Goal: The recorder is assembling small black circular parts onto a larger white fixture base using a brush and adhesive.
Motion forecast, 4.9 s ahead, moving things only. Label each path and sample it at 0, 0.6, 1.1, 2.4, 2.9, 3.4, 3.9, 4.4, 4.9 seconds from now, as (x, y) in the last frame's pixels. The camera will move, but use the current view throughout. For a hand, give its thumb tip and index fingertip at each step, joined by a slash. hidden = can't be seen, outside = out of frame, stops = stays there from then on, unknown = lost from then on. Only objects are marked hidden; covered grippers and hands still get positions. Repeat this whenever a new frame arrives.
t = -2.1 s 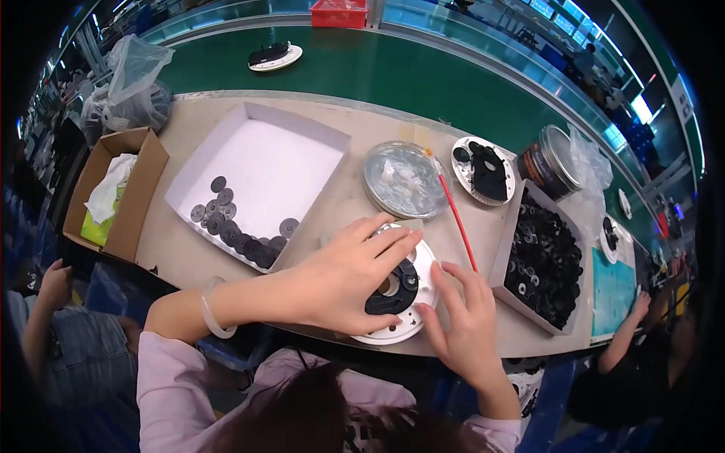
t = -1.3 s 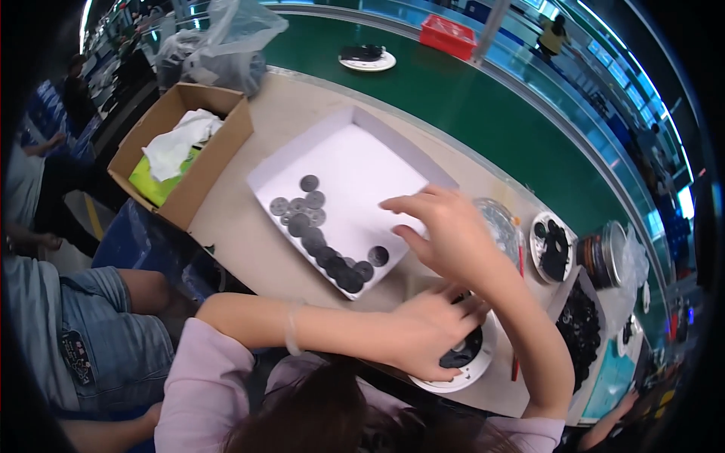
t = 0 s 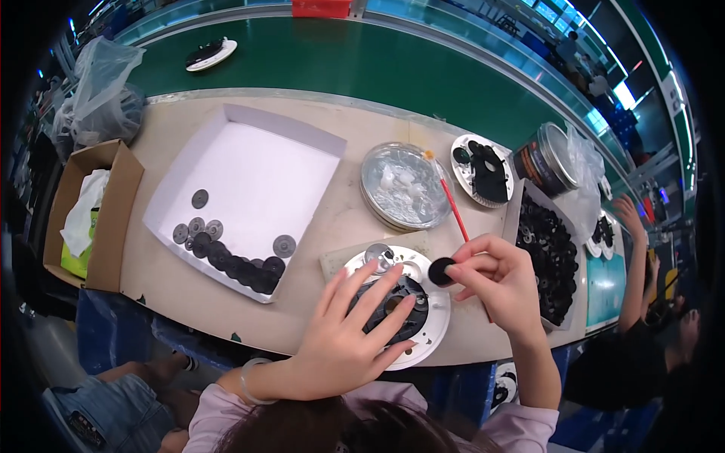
large black gear: (442, 272) (410, 274) (401, 279) (400, 272) (403, 273) (406, 274) stops
small black gear: hidden hidden hidden (555, 254) (484, 276) (438, 292) (424, 301) stops
left hand: (405, 349)/(410, 304) (400, 345)/(420, 288) (399, 348)/(415, 290) (384, 337)/(407, 282) (388, 340)/(409, 287) (396, 340)/(408, 298) (397, 344)/(412, 316) (402, 343)/(408, 318) (401, 343)/(415, 314)
right hand: (455, 265)/(458, 258) (417, 270)/(429, 278) (409, 279)/(425, 285) (552, 257)/(559, 247) (493, 267)/(480, 281) (442, 289)/(439, 281) (430, 298)/(428, 303) (426, 298)/(434, 304) (533, 249)/(540, 229)

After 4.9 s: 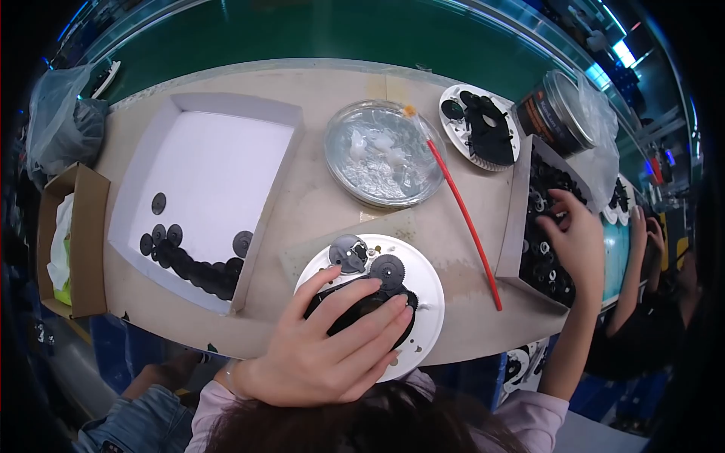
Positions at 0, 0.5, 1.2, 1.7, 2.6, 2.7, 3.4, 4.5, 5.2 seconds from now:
red-handled brush: (462, 206) (462, 206) (462, 206) (462, 206) (461, 206) (460, 207) (546, 243) (541, 229) (549, 226)
small black ring gear: hidden hidden (411, 280) (383, 280) hidden hidden hidden hidden hidden
right hand: (546, 219)/(554, 195) (565, 200)/(563, 186) (419, 279)/(416, 270) (400, 280)/(417, 271) (481, 227)/(467, 207) (478, 229)/(462, 210) (582, 265)/(570, 253) (556, 250)/(551, 232) (591, 239)/(574, 231)

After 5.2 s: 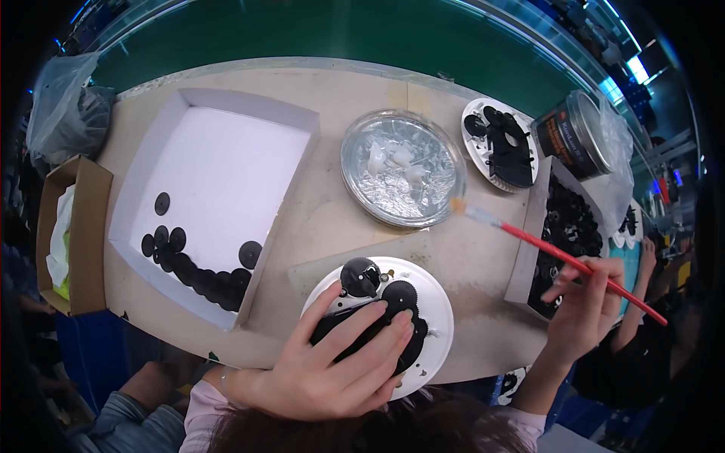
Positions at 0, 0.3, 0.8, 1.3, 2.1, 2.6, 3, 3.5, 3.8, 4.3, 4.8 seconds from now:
white round base with black housing: (378, 328) (376, 323) (374, 324) (376, 329) hidden hidden (376, 327) (383, 304) (377, 289) (338, 23) (292, 15)
red-handled brush: (564, 257) (548, 352) (527, 366) (534, 379) (529, 340) (508, 388) (503, 387) (513, 293) (466, 270) (479, 259) (479, 259)
right hand: (603, 273)/(587, 263) (594, 357)/(586, 349) (564, 381)/(560, 370) (584, 392)/(572, 387) (572, 350)/(563, 343) (552, 412)/(553, 400) (541, 434)/(550, 416) (502, 264)/(502, 265) (464, 256)/(465, 248) (543, 284)/(554, 278) (529, 358)/(538, 358)

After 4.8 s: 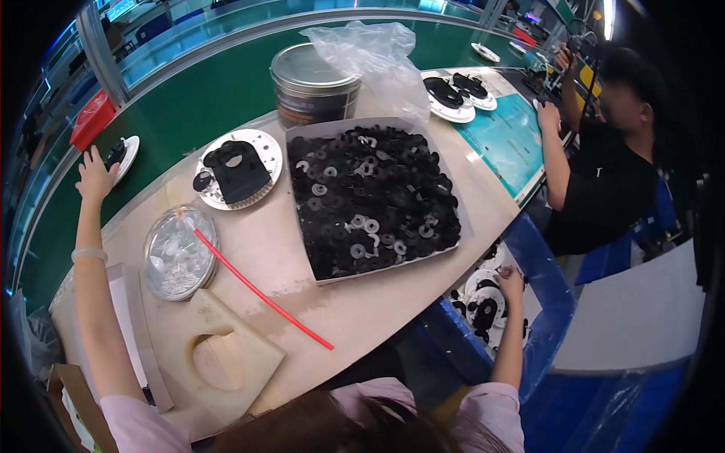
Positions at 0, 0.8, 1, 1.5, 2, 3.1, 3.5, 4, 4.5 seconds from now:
white round base with black housing: hidden (527, 247) (549, 221) (232, 371) (215, 368) (228, 373) (232, 368) (230, 368) (229, 376)
large black gear: (150, 365) (150, 365) (150, 365) (150, 365) (150, 365) (150, 365) (150, 365) (162, 363) (171, 348)
left hand: (114, 165)/(93, 146) (129, 369)/(89, 340) (179, 385)/(133, 348) (256, 392)/(192, 334) (244, 382)/(198, 327) (253, 392)/(221, 330) (255, 384)/(222, 324) (267, 388)/(225, 344) (259, 389)/(228, 352)
right hand: (495, 273)/(505, 266) (546, 240)/(552, 242) (591, 257)/(600, 224) (279, 340)/(267, 319) (279, 281)/(270, 270) (262, 177)/(235, 103) (150, 253)/(117, 231) (166, 348)/(162, 342) (174, 359)/(169, 358)

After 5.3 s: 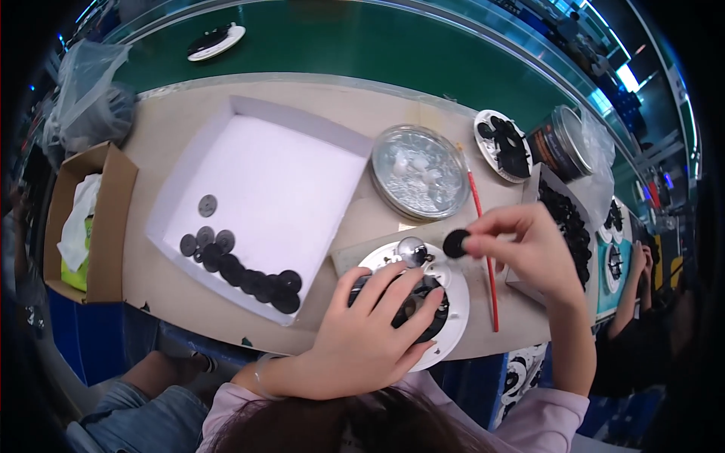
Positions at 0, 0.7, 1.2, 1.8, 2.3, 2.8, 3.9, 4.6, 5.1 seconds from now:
large black gear: (457, 243) (437, 279) (424, 281) (427, 276) stops
left hand: (422, 345)/(440, 298) (419, 347)/(441, 297) (421, 345)/(435, 295) (417, 339)/(431, 292) (414, 345)/(428, 307) (412, 342)/(427, 306) (413, 342)/(426, 304) (415, 343)/(425, 315) unknown
right hand: (464, 245)/(463, 236) (449, 278)/(443, 263) (581, 233)/(586, 216) (577, 243)/(581, 238) (493, 288)/(483, 277) (569, 231)/(567, 227) (583, 225)/(586, 210) (452, 299)/(451, 303) (451, 297)/(452, 309)

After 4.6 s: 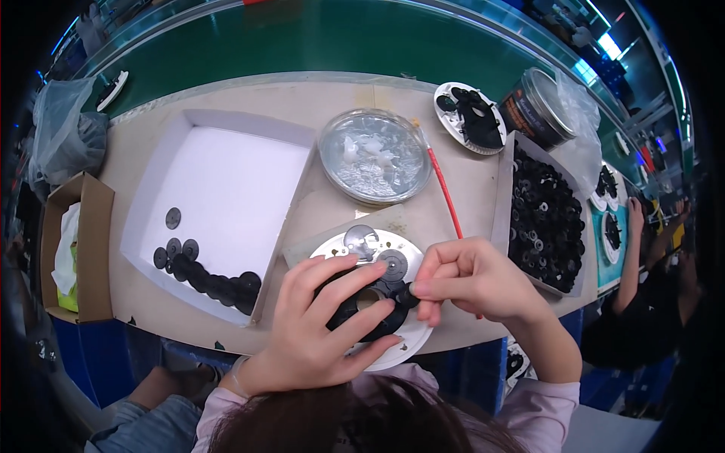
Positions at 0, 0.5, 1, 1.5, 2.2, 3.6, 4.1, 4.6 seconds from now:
right hand: (415, 287)/(416, 291) (415, 286)/(420, 298) (413, 286)/(418, 298) (406, 293)/(425, 295) (532, 196)/(541, 196) (411, 276)/(419, 279) (402, 267)/(431, 272) (430, 297)/(415, 279)

